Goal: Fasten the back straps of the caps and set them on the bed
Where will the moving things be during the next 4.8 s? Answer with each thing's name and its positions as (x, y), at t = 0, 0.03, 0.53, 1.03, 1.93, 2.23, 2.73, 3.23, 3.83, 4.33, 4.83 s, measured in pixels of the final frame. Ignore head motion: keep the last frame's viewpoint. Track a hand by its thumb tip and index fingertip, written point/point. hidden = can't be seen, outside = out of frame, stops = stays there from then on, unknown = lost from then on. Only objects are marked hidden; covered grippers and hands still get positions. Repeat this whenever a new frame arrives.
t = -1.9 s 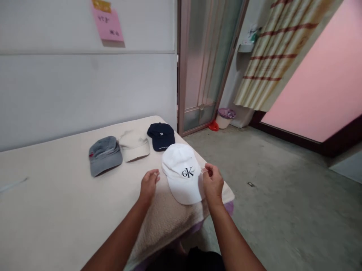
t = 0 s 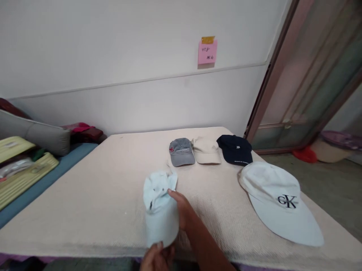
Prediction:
pale blue cap with small dark polo logo: (161, 207) (164, 210) (170, 226) (151, 223) (185, 227) (185, 238) (176, 239) (179, 244) (180, 246) stops
left hand: (161, 242)/(157, 223) (165, 246)/(161, 226) (133, 226)/(147, 219) (136, 211)/(140, 201) (159, 207)/(168, 212) (171, 226)/(178, 216) (168, 212)/(172, 212) (169, 220)/(173, 215) (173, 220)/(173, 220) stops
right hand: (168, 192)/(162, 194) (169, 192)/(165, 194) (187, 218)/(177, 205) (175, 220)/(168, 209) (222, 212)/(210, 215) (200, 219)/(197, 218) (190, 207)/(186, 209) (198, 207)/(198, 203) (187, 209)/(189, 212) stops

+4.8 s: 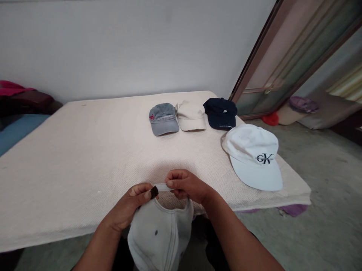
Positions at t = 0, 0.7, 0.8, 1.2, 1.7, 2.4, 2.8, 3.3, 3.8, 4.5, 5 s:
left hand: (151, 192)/(153, 192) (156, 192)/(158, 191) (158, 192)/(158, 192) (157, 191)/(159, 192) (157, 192)/(159, 188) (158, 191)/(159, 191) (161, 192)/(162, 193) (162, 191)/(161, 197) (162, 194)/(160, 201) (161, 197)/(160, 203) (162, 194)/(161, 200)
right hand: (167, 184)/(170, 186) (168, 189)/(167, 188) (168, 190)/(166, 189) (170, 182)/(172, 184) (167, 185)/(170, 187) (169, 191)/(171, 191) (167, 189)/(171, 190) (166, 191)/(170, 192) (168, 196)/(169, 197) stops

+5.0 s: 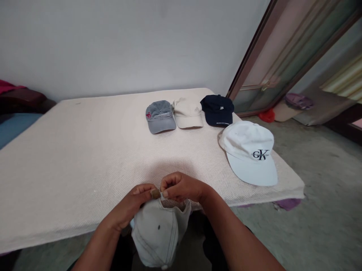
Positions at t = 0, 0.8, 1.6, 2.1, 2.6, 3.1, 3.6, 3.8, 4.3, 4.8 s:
left hand: (159, 192)/(157, 198) (156, 191)/(158, 189) (156, 189)/(158, 187) (158, 192)/(158, 194) (159, 195)/(160, 199) (159, 194)/(158, 195) (159, 193)/(155, 191) (158, 190)/(156, 190) (156, 190)/(155, 189) (155, 194)/(156, 192)
right hand: (164, 196)/(165, 195) (163, 186)/(166, 187) (160, 187)/(166, 188) (160, 192)/(165, 192) (161, 197)/(164, 196) (162, 196)/(163, 196) (163, 191)/(164, 191) (162, 191)/(163, 190) (158, 188)/(159, 186) (156, 193)/(154, 187)

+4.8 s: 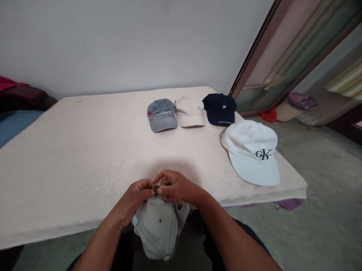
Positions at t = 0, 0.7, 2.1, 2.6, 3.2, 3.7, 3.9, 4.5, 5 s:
pale blue cap with small dark polo logo: (160, 222) (162, 222) (165, 225) (166, 226) (168, 227) (168, 225) (168, 224) (191, 203) (201, 186)
left hand: (157, 192)/(158, 190) (152, 191)/(153, 191) (156, 197)/(154, 199) (161, 193)/(156, 195) (152, 189)/(149, 189) (151, 184)/(154, 187) (156, 191)/(158, 192) (153, 178)/(159, 178) (173, 169)/(176, 166)
right hand: (158, 191)/(155, 185) (160, 193)/(158, 186) (165, 204)/(163, 194) (162, 204)/(160, 195) (170, 202)/(170, 200) (175, 178)/(178, 188) (173, 176)/(179, 183) (203, 160)/(200, 160) (221, 149)/(218, 151)

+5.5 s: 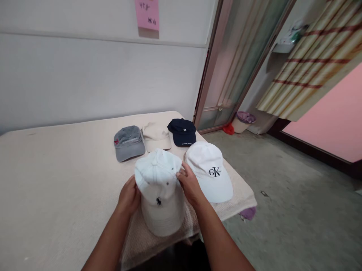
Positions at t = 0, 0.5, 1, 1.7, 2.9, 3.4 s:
pale blue cap with small dark polo logo: (159, 191) (164, 190) (152, 187) stops
left hand: (143, 175)/(145, 170) (152, 202)/(148, 189) (96, 210)/(91, 197) unknown
right hand: (177, 174)/(177, 161) (178, 176)/(179, 165) (146, 185)/(154, 164) (44, 203)/(56, 151) (113, 195)/(111, 201) (163, 168)/(170, 156)

